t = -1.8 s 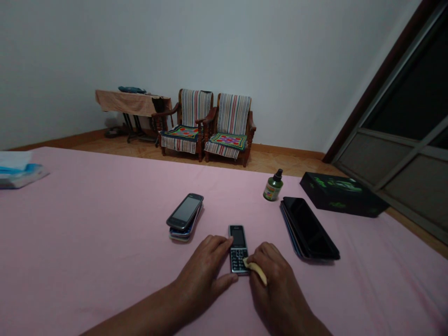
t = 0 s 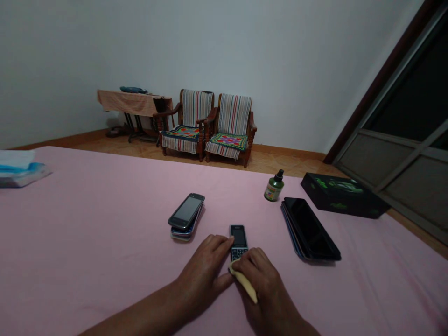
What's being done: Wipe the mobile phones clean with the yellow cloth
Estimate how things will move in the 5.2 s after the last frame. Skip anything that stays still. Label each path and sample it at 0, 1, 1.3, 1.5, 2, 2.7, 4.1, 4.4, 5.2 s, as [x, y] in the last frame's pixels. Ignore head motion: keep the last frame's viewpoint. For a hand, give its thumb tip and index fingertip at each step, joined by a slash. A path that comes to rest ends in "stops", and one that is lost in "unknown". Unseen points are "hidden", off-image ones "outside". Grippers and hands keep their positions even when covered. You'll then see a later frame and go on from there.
yellow cloth: [244, 282] [258, 271] [261, 268] [253, 274] [247, 280] [252, 275] [259, 273] [260, 259] [250, 274]
right hand: [245, 276]/[230, 277] [261, 271]/[249, 277] [260, 264]/[250, 272] [252, 270]/[238, 270] [248, 276]/[233, 276] [251, 274]/[238, 274] [261, 267]/[249, 272] [257, 257]/[246, 255] [249, 271]/[237, 274]

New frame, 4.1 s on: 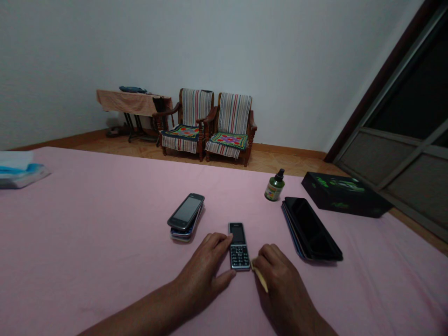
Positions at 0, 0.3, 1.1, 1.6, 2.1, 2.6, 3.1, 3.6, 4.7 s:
yellow cloth: [260, 275] [261, 260] [250, 276] [248, 278] [246, 278] [255, 270] [251, 269] [252, 271] [252, 260]
right hand: [262, 268]/[250, 274] [257, 258]/[246, 256] [249, 273]/[237, 276] [249, 274]/[238, 277] [247, 273]/[237, 277] [254, 268]/[244, 274] [252, 269]/[239, 270] [252, 268]/[239, 269] [254, 263]/[237, 255]

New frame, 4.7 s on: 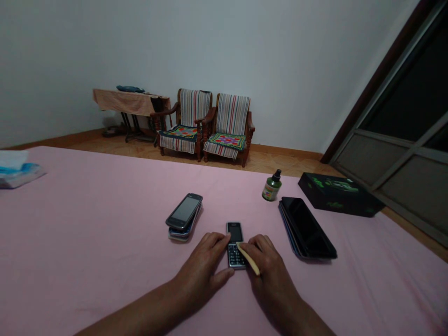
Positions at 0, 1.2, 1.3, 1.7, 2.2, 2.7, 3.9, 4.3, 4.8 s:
silver and black keypad phone: [235, 246] [234, 243] [235, 243] [235, 243] [235, 242] [235, 245] [235, 242] [240, 245] [226, 247]
yellow cloth: [249, 259] [240, 260] [240, 263] [240, 263] [237, 268] [249, 278] [247, 275] [256, 275] [238, 264]
left hand: [227, 269]/[237, 237] [228, 271]/[237, 239] [228, 270]/[237, 238] [228, 270]/[235, 237] [227, 270]/[236, 237] [226, 270]/[237, 238] [230, 258]/[238, 247] [224, 255]/[228, 243] [222, 252]/[226, 250]
right hand: [251, 261]/[235, 254] [236, 261]/[227, 252] [236, 264]/[230, 259] [240, 265]/[230, 260] [234, 269]/[223, 259] [246, 274]/[235, 282] [247, 278]/[232, 286] [251, 274]/[238, 277] [243, 255]/[226, 243]

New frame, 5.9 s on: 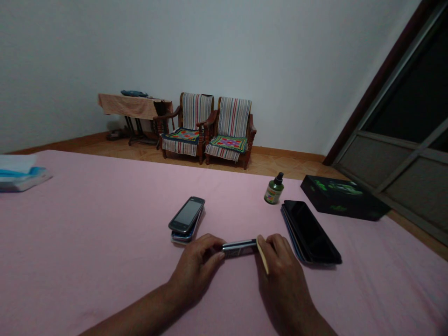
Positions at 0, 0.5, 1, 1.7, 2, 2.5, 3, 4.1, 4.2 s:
silver and black keypad phone: [241, 248] [253, 245] [232, 252] [243, 249] [244, 248] [242, 249] [245, 243] [237, 255] [242, 254]
yellow cloth: [262, 256] [229, 272] [242, 270] [268, 250] [271, 251] [268, 252] hidden [251, 262] [255, 257]
left hand: [223, 254]/[227, 254] [228, 257]/[233, 257] [229, 260]/[232, 258] [226, 258]/[231, 257] [226, 258]/[231, 258] [230, 257]/[238, 252] [232, 251]/[237, 248] [229, 260]/[234, 258] [229, 259]/[233, 258]
right hand: [265, 251]/[255, 242] [230, 264]/[220, 250] [246, 262]/[231, 246] [266, 247]/[256, 233] [269, 250]/[259, 255] [268, 253]/[259, 260] unknown

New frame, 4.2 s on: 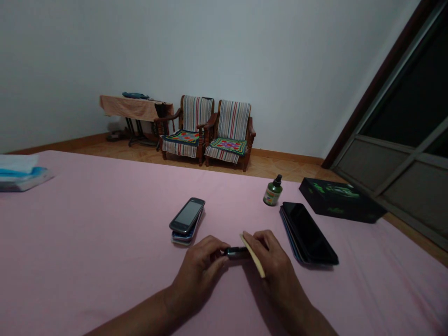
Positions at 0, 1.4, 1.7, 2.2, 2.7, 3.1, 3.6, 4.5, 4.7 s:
silver and black keypad phone: [241, 253] [233, 254] [245, 252] [242, 246] [247, 240] [245, 243] [243, 260] [244, 269] [244, 274]
yellow cloth: [253, 256] [242, 267] [268, 249] [265, 254] [254, 265] [260, 251] [267, 243] [251, 256] [244, 258]
left hand: [229, 258]/[232, 256] [232, 259]/[233, 259] [229, 259]/[232, 261] [230, 250]/[228, 255] [233, 250]/[233, 252] [228, 259]/[233, 238] [235, 283]/[243, 274] [237, 289]/[240, 295] [235, 288]/[239, 295]
right hand: [257, 257]/[238, 238] [247, 263]/[233, 244] [267, 249]/[254, 235] [261, 239]/[254, 235] [248, 246]/[246, 251] [253, 251]/[242, 242] [261, 244]/[254, 239] [249, 257]/[240, 257] [247, 257]/[234, 255]

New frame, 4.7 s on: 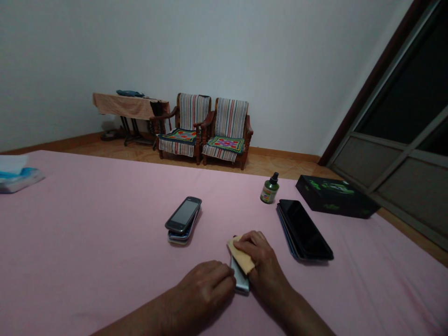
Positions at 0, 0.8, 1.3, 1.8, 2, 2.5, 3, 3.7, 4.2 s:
silver and black keypad phone: [239, 272] [240, 253] [235, 254] [237, 263] [253, 247] [269, 231] stops
yellow cloth: [241, 256] [252, 285] [261, 275] [278, 271] [289, 274] [289, 267] [277, 271] [277, 268] [269, 269]
dark grey touchscreen phone: [183, 214] [183, 214] [183, 214] [183, 214] [183, 214] [183, 214] [188, 214] [222, 245] [231, 256]
left hand: [231, 286]/[235, 293] [229, 276]/[240, 269] [228, 278]/[231, 278] [236, 292]/[238, 232] [255, 276]/[256, 221] [265, 248]/[266, 207] [195, 222]/[189, 191] [217, 261]/[223, 226] [222, 287]/[229, 262]
right hand: [243, 255]/[231, 253] [237, 283]/[237, 284] [247, 272]/[243, 273] [261, 267]/[260, 267] [271, 270]/[269, 264] [276, 260]/[271, 255] [264, 266]/[260, 261] [265, 263]/[260, 259] [254, 264]/[251, 260]

